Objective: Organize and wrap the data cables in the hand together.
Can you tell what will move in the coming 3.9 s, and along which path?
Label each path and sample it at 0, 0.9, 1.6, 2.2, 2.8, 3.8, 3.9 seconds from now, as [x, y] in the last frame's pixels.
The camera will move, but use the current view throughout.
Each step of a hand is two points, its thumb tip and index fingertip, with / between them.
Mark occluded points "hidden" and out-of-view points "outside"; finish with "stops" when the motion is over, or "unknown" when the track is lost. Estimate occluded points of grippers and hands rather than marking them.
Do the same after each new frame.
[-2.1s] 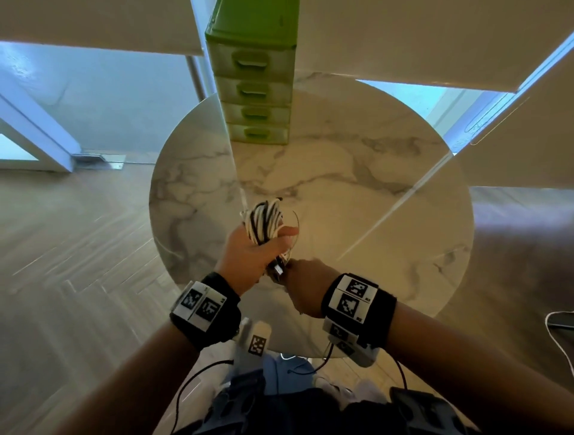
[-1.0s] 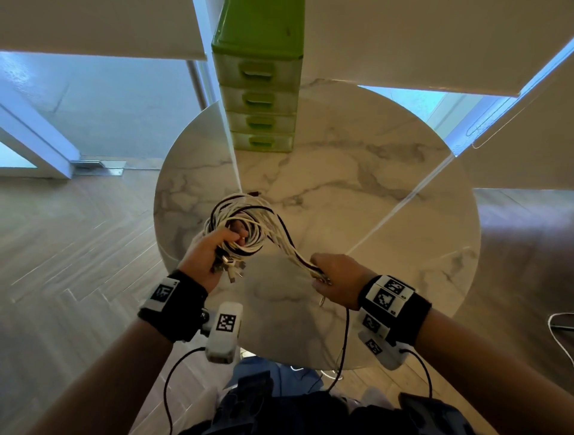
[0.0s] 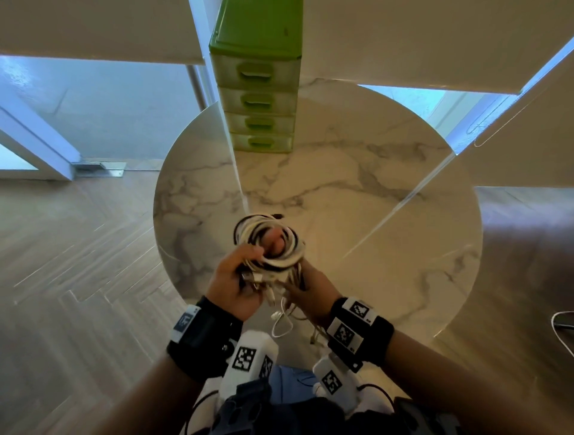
bundle of black and white data cables: [269, 249] [262, 291] [277, 271] [270, 283] [247, 242] [262, 276] [274, 288]
left hand: [275, 241]/[283, 249] [273, 293]/[277, 286] [266, 279]/[275, 275] [251, 282]/[263, 283] [260, 237]/[259, 238] [279, 282]/[280, 276] [286, 296]/[293, 282]
right hand: [276, 283]/[278, 267] [272, 294]/[275, 275] [299, 259]/[297, 237] [310, 231]/[304, 238] [289, 291]/[262, 278] [288, 286]/[263, 221] [285, 297]/[260, 242]

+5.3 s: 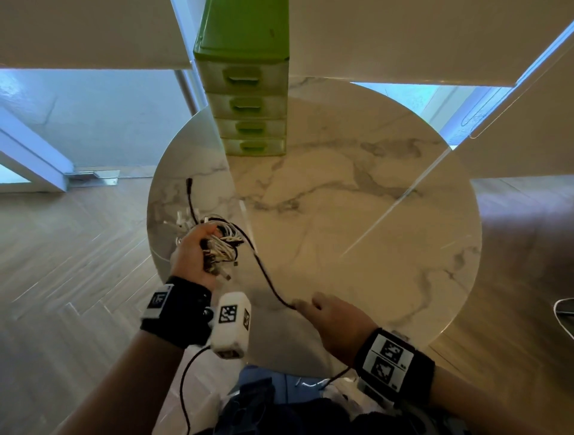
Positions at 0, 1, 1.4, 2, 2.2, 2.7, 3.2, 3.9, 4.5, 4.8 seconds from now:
bundle of black and white data cables: [218, 245] [278, 275] [228, 260] [276, 268] [272, 268] [243, 256] [285, 328] [218, 236] [275, 300] [240, 245]
left hand: [217, 225]/[218, 234] [287, 272]/[282, 270] [241, 251]/[239, 252] [259, 263]/[275, 261] [253, 248]/[280, 244] [263, 261]/[263, 261] [285, 328]/[286, 327] [235, 231]/[235, 241] [270, 307]/[274, 305] [228, 236]/[236, 240]
right hand: [318, 315]/[290, 294] [292, 232]/[283, 231] [353, 234]/[339, 221] [279, 258]/[276, 245] [277, 263]/[274, 256] [283, 288]/[263, 276] [279, 270]/[283, 250] [287, 303]/[263, 283] [280, 255]/[285, 249] [293, 287]/[286, 290]

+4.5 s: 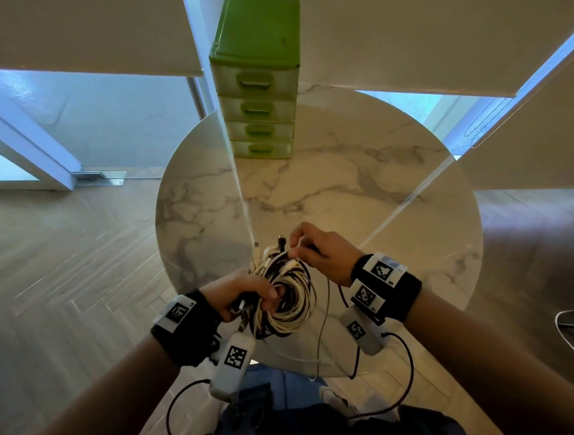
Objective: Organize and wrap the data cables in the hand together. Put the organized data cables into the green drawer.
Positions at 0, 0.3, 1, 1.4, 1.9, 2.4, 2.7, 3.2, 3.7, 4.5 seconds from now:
bundle of black and white data cables: [281, 294] [248, 240] [282, 288] [252, 245] [327, 273] [321, 273] [285, 259] [243, 225] [225, 186] [198, 181]
translucent green plastic drawer: [261, 150] [261, 150] [261, 150] [261, 150] [261, 150] [261, 150] [261, 150] [261, 150] [261, 150] [258, 170]
left hand: [276, 299]/[279, 299] [238, 230]/[245, 234] [284, 269]/[297, 270] [253, 235]/[258, 236] [343, 288]/[347, 278] [328, 267]/[331, 264] [295, 251]/[297, 241] [257, 214]/[253, 217] [229, 178]/[237, 183] [201, 175]/[210, 170]
right hand: [286, 251]/[291, 246] [297, 284]/[290, 287] [282, 257]/[278, 253] [335, 245]/[344, 223] [323, 232]/[322, 252] [325, 232]/[317, 233] [293, 212]/[283, 227] [242, 171]/[240, 192] [272, 174]/[257, 182] [261, 184]/[259, 179]

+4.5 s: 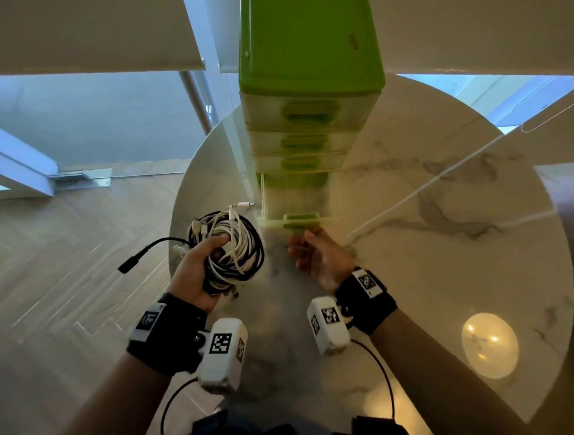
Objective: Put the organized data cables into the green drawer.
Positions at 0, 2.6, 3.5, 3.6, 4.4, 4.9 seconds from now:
bundle of black and white data cables: [227, 250] [302, 208] [303, 211] [302, 210] [303, 199] [294, 202]
translucent green plastic drawer: [298, 213] [292, 253] stops
left hand: [228, 237]/[242, 235] [305, 182]/[277, 181] [297, 212]/[301, 180] [299, 206]/[304, 180] [301, 223]/[286, 180] [299, 215]/[277, 169]
right hand: [304, 232]/[302, 227] [303, 274]/[301, 208] [299, 226]/[298, 196] [299, 232]/[295, 200] [288, 243]/[288, 193] [287, 233]/[288, 201]

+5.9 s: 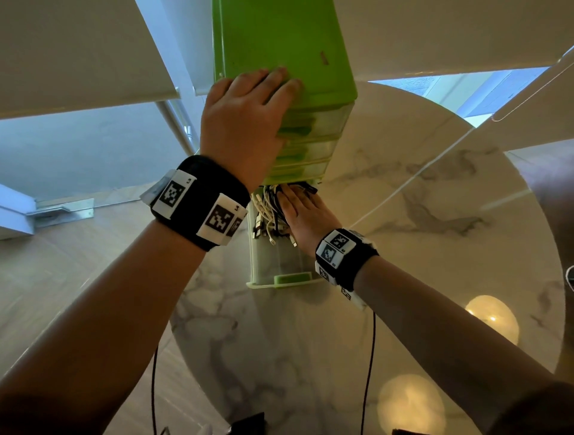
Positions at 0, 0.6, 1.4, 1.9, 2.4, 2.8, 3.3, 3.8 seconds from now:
bundle of black and white data cables: [279, 209] [280, 206] [281, 194] [283, 187] [289, 190] stops
translucent green plastic drawer: [287, 267] [287, 267] [276, 253] [280, 227] [285, 234] [284, 200] stops
left hand: [283, 139]/[292, 85] [286, 138]/[292, 84] [269, 109]/[292, 73] [269, 118]/[293, 74] [274, 117]/[302, 68] [275, 128]/[300, 83] stops
right hand: [288, 220]/[280, 189] [284, 233]/[284, 201] [301, 268]/[294, 218] [306, 223]/[289, 196] [313, 240]/[308, 233] [312, 198]/[299, 191] [312, 227]/[303, 199] [298, 225]/[304, 196]

